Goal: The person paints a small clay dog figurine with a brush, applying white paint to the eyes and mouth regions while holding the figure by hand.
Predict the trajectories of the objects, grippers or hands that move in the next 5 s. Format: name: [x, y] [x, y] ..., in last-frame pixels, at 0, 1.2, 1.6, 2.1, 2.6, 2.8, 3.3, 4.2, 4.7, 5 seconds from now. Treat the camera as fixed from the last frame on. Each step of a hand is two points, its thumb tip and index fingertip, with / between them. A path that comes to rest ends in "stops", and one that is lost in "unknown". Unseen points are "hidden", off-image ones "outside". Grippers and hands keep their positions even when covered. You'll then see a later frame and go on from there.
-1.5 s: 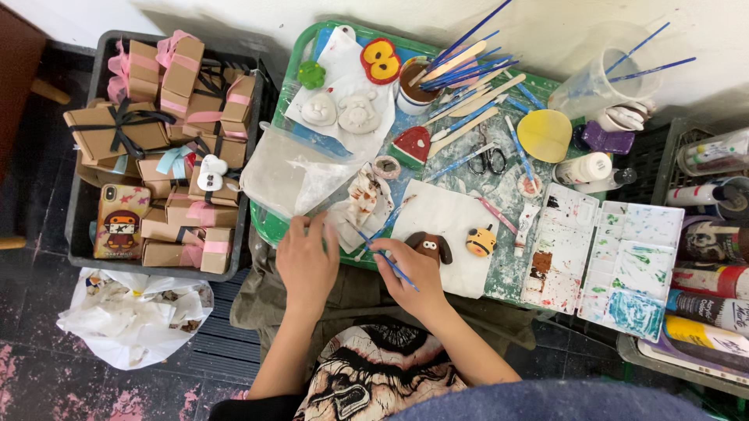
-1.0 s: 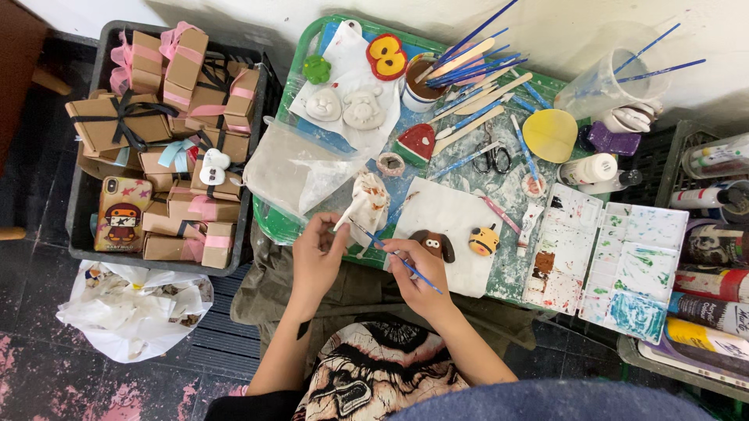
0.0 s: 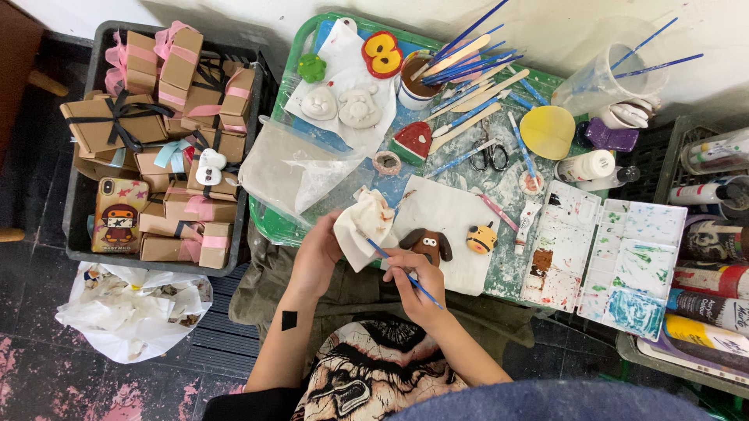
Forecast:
thin blue paintbrush: [403, 271] [425, 272] [417, 266] [412, 271] [415, 270] [416, 273] [423, 271] [566, 262] [605, 181] [572, 162]
paint-stained white tissue: [364, 227] [356, 220] [349, 222] [351, 224] [348, 226] [341, 229] [348, 216] [356, 201] [385, 191] [381, 203]
round white jar lid: [602, 163] [602, 163] [602, 163] [602, 163] [602, 163] [602, 163] [602, 163] [602, 163] [602, 163] [565, 178]
left hand: [331, 219]/[351, 216] [352, 222]/[344, 206] [324, 221]/[344, 211] [339, 231]/[349, 221] [341, 233]/[352, 224] [351, 240]/[352, 223] [327, 244]/[356, 225] [352, 206]/[354, 210] [373, 200]/[353, 195] [356, 202]/[322, 189]
right hand: [397, 268]/[393, 261] [421, 265]/[414, 259] [412, 258]/[405, 256] [404, 261]/[398, 256] [410, 264]/[403, 258] [409, 265]/[402, 259] [418, 262]/[411, 259] [595, 268]/[551, 252] [588, 182]/[611, 172] [565, 172]/[580, 146]

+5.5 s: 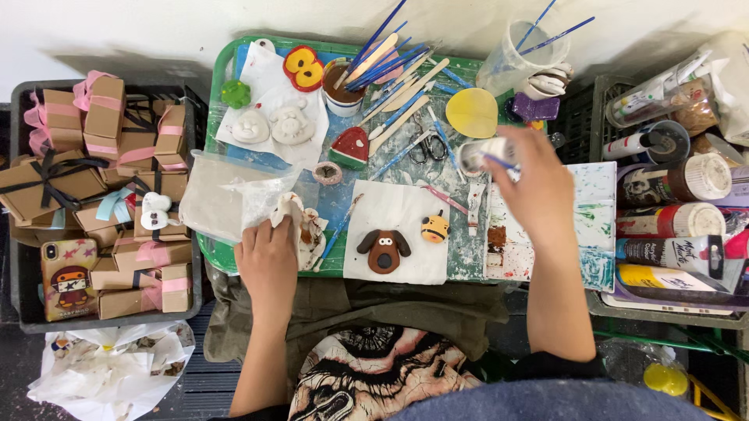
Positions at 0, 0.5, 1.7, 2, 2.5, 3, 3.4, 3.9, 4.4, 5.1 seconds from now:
thin blue paintbrush: [501, 163] [392, 233] [398, 219] [433, 172] [437, 158] [513, 238] [516, 248] [500, 242] [472, 185] [470, 182]
paint-stained white tissue: [297, 228] [279, 232] [279, 232] [279, 232] [279, 232] [279, 232] [279, 232] [279, 232] [279, 232] [294, 236]
small white paint jar: [477, 157] [376, 250] [353, 236] [357, 224] [351, 207] [379, 202] stops
round white jar lid: [446, 195] [391, 232] [371, 214] [426, 170] stops
left hand: [291, 227]/[287, 211] [398, 264]/[368, 223] [364, 235]/[372, 225] [372, 235]/[363, 199] [369, 217]/[354, 185] [373, 219]/[360, 189] [351, 239]/[359, 233] [348, 244]/[352, 233] [318, 256]/[325, 250] [290, 242]/[296, 226]
right hand: [485, 161]/[502, 132] [379, 239]/[391, 217] [387, 230]/[373, 198] [422, 190]/[435, 156] [429, 171]/[434, 147] [534, 240]/[504, 231] [532, 246]/[502, 238] [485, 233]/[488, 230] [458, 179]/[461, 179] [459, 177]/[462, 177]

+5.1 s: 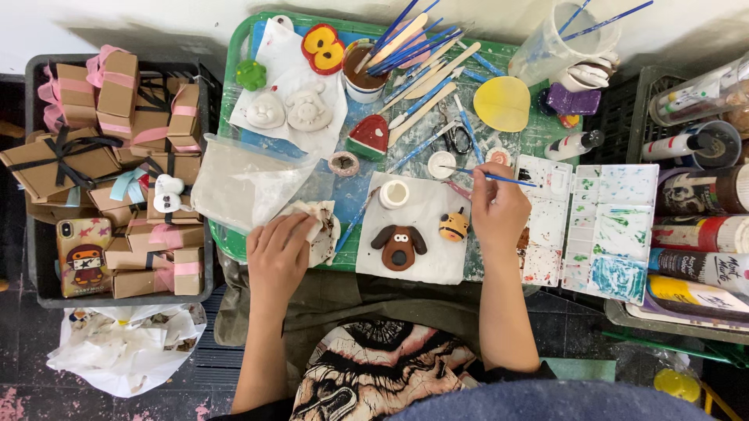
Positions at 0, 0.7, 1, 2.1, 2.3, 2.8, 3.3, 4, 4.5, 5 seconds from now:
thin blue paintbrush: [491, 177] [490, 181] [495, 183] [526, 223] [482, 252] [479, 271] [480, 258] stops
paint-stained white tissue: [307, 228] [298, 215] [297, 226] stops
left hand: [302, 230]/[309, 214] [336, 243]/[303, 216] [384, 267]/[369, 230] [380, 252]/[386, 221] [379, 251]/[386, 223] [381, 250]/[383, 218] [384, 247]/[390, 228] stops
right hand: [480, 171]/[484, 171] [479, 177]/[481, 173] [481, 177]/[482, 174] [513, 214]/[502, 207] [491, 256]/[485, 245] [464, 255]/[472, 253] [458, 249]/[456, 248] [459, 261]/[455, 255] stops

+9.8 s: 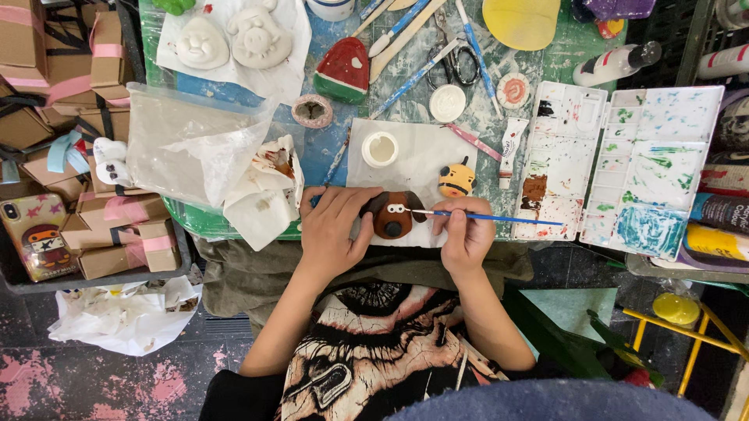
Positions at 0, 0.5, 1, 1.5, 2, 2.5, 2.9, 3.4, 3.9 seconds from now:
thin blue paintbrush: [487, 218] [484, 216] [485, 216] [487, 217] [486, 215] [485, 189] stops
right hand: [457, 211]/[452, 207] [457, 211]/[453, 206] [456, 211]/[451, 205] [459, 211]/[453, 206] [457, 210]/[453, 205] [455, 188]/[455, 183] stops

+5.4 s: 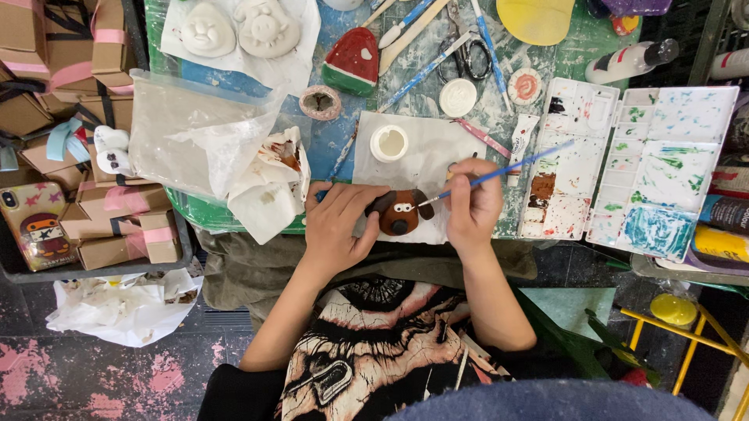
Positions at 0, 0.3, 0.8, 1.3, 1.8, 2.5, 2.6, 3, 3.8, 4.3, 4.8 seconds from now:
thin blue paintbrush: [496, 173] [459, 144] [451, 138] [451, 137] [520, 128] [453, 141] stops
right hand: [459, 176]/[458, 171] [432, 158]/[427, 152] [421, 160]/[417, 154] [420, 159]/[417, 154] [494, 137]/[487, 138] [425, 161]/[420, 155] stops

